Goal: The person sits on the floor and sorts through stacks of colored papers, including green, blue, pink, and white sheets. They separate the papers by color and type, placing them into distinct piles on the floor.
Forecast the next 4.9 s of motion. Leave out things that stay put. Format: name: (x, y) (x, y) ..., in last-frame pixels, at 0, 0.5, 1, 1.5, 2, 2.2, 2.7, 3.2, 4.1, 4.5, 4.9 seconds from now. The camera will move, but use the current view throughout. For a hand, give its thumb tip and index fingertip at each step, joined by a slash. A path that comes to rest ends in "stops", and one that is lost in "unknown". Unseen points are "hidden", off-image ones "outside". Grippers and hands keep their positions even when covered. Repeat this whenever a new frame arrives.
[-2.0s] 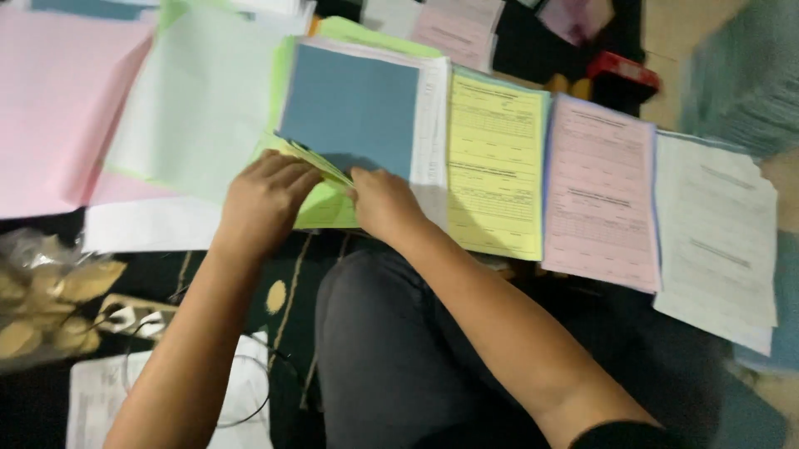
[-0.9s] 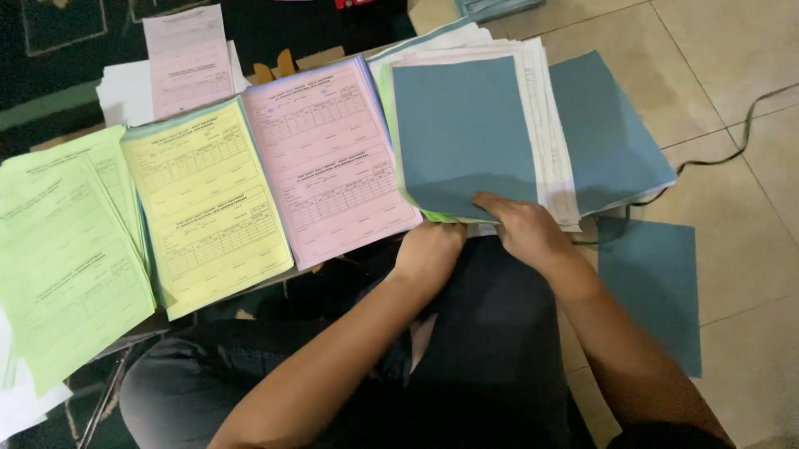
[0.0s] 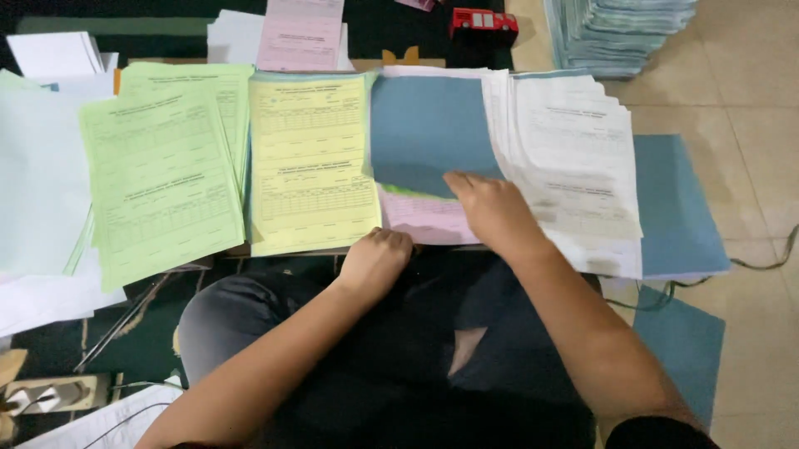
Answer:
bundle of colored papers with blue cover: (439, 137) (424, 142) (290, 152) (290, 162) (281, 172) (306, 168) (257, 105) (134, 187) (657, 87) (593, 174) (610, 187)
left hand: (397, 247)/(401, 247) (378, 235)/(370, 211) (288, 247)/(293, 248) (287, 247)/(282, 247) (265, 243)/(270, 249) (173, 284)/(160, 233) (166, 264)/(171, 254) (157, 265)/(161, 269) (521, 256)/(528, 254) (538, 257)/(540, 266) (560, 261)/(555, 268)
right hand: (469, 196)/(448, 182) (470, 204)/(474, 200) (332, 218)/(312, 203) (321, 235)/(314, 221) (319, 247)/(310, 220) (319, 231)/(351, 235) (295, 134)/(312, 129) (152, 261)/(170, 245) (721, 138)/(714, 100) (604, 255)/(579, 232) (570, 262)/(573, 236)

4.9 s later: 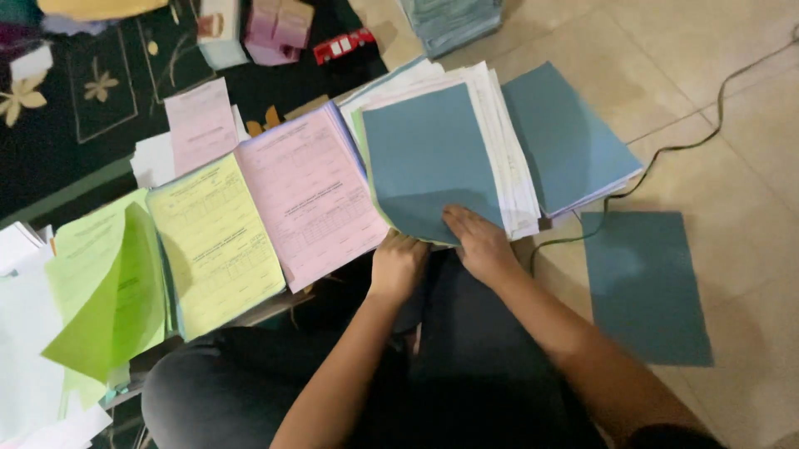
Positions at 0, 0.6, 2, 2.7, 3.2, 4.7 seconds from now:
bundle of colored papers with blue cover: (443, 160) (440, 173) (427, 181) (426, 185) (423, 184) (436, 177)
left hand: (427, 243)/(424, 252) (305, 253)/(308, 248) (325, 267)/(332, 258) (320, 260)/(319, 247) (323, 262)/(323, 250) (313, 273)/(316, 265)
right hand: (450, 236)/(440, 214) (465, 241)/(441, 222) (451, 249)/(436, 224) (448, 248)/(434, 224) (447, 248)/(433, 223) (459, 253)/(445, 217)

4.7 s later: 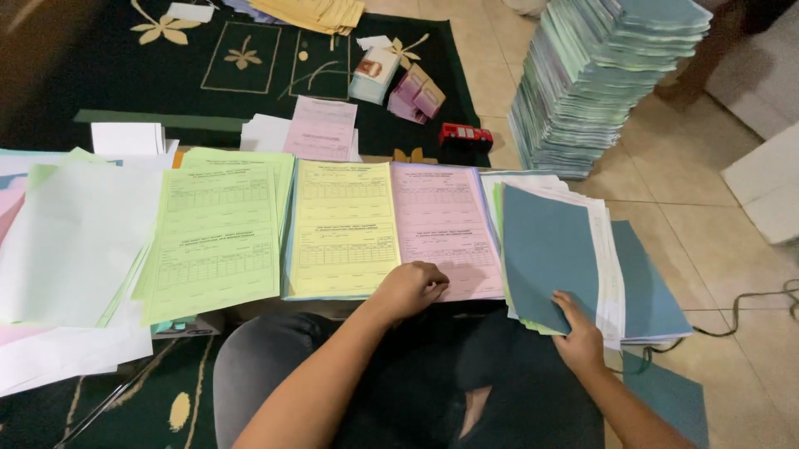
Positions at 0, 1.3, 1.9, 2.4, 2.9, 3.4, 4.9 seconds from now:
bundle of colored papers with blue cover: (559, 259) (562, 262) (560, 259) (561, 256) (562, 263) (564, 259) (522, 157)
left hand: (446, 290)/(446, 286) (438, 278)/(438, 268) (423, 258)/(420, 261) (423, 258)/(417, 265) (420, 253)/(418, 231) (438, 270)/(440, 257) (427, 298)/(435, 292)
right hand: (553, 332)/(555, 295) (552, 325)/(554, 295) (552, 330)/(557, 295) (556, 330)/(558, 293) (554, 329)/(558, 292) (553, 330)/(557, 295) (549, 218)/(546, 197)

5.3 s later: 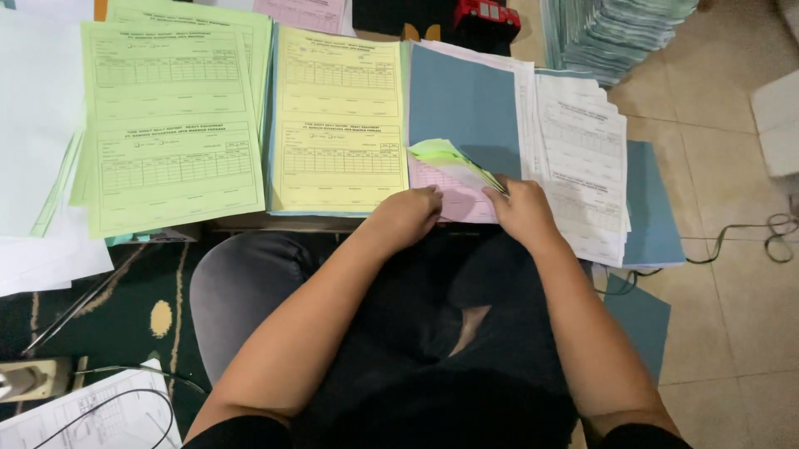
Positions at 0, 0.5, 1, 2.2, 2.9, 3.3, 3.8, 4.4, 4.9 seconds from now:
bundle of colored papers with blue cover: (472, 125) (472, 132) (452, 83) (341, 123) (188, 118) (221, 68) (739, 102) (613, 178) (640, 126)
left hand: (432, 218)/(440, 212) (453, 198)/(452, 203) (309, 218)/(312, 199) (277, 203)/(264, 180) (145, 214)/(157, 214) (219, 177)/(205, 153) (544, 255)/(547, 235) (549, 239)/(548, 246) (446, 226)/(452, 200)
right hand: (490, 185)/(492, 189) (473, 215)/(479, 184) (477, 132)/(481, 116) (360, 191)/(369, 181) (192, 209)/(189, 191) (258, 100)/(281, 110) (762, 135)/(776, 119) (586, 249)/(585, 221) (657, 171)/(664, 151)

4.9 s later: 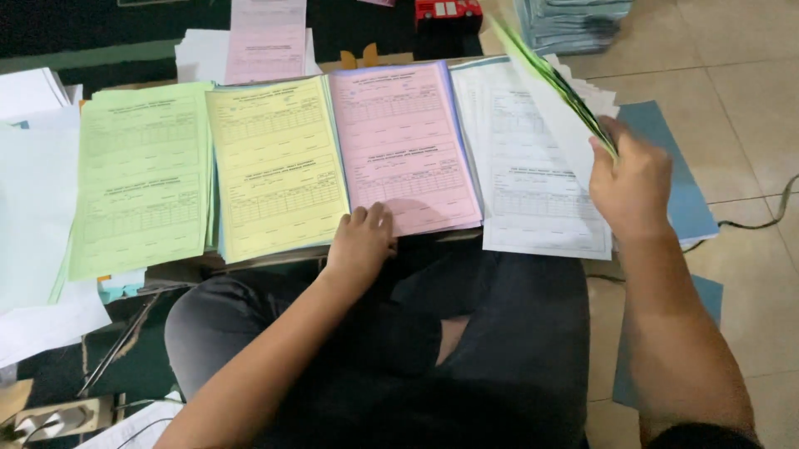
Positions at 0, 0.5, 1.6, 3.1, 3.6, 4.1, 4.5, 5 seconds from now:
bundle of colored papers with blue cover: (559, 100) (395, 141) (257, 165) (129, 158) (583, 98) (577, 156) (568, 145) (402, 126)
left hand: (391, 239)/(392, 212) (372, 241)/(374, 248) (241, 264)/(246, 274) (30, 226)/outside (505, 233)/(509, 226) (508, 236)/(511, 238) (493, 219)/(492, 204) (390, 240)/(389, 237)
right hand: (590, 144)/(594, 121) (423, 223)/(406, 204) (285, 239)/(271, 223) (143, 183)/(168, 181) (642, 85)/(671, 54) (560, 233)/(547, 208) (583, 207)/(585, 195) (438, 188)/(416, 173)

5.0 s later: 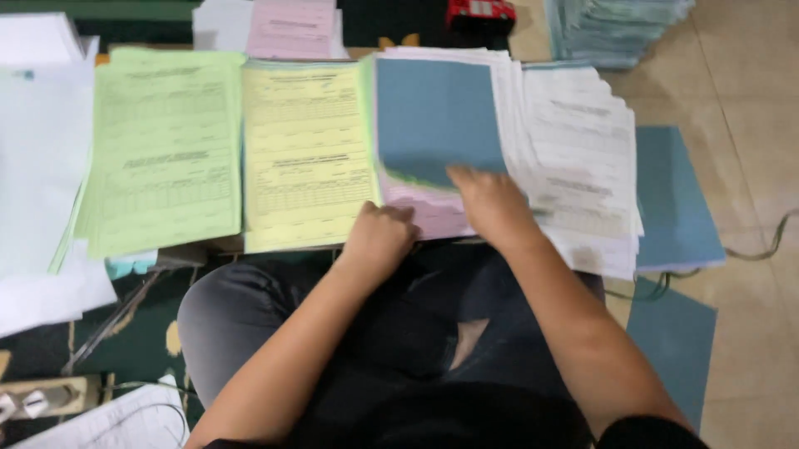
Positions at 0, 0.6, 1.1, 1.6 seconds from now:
bundle of colored papers with blue cover: (443, 125) (421, 97) (296, 155) (210, 79)
left hand: (413, 238)/(413, 235) (310, 248)/(294, 222) (273, 235)/(269, 240) (148, 261)/(145, 253)
right hand: (472, 192)/(451, 174) (452, 133)/(466, 120) (304, 240)/(303, 212) (234, 91)/(234, 72)

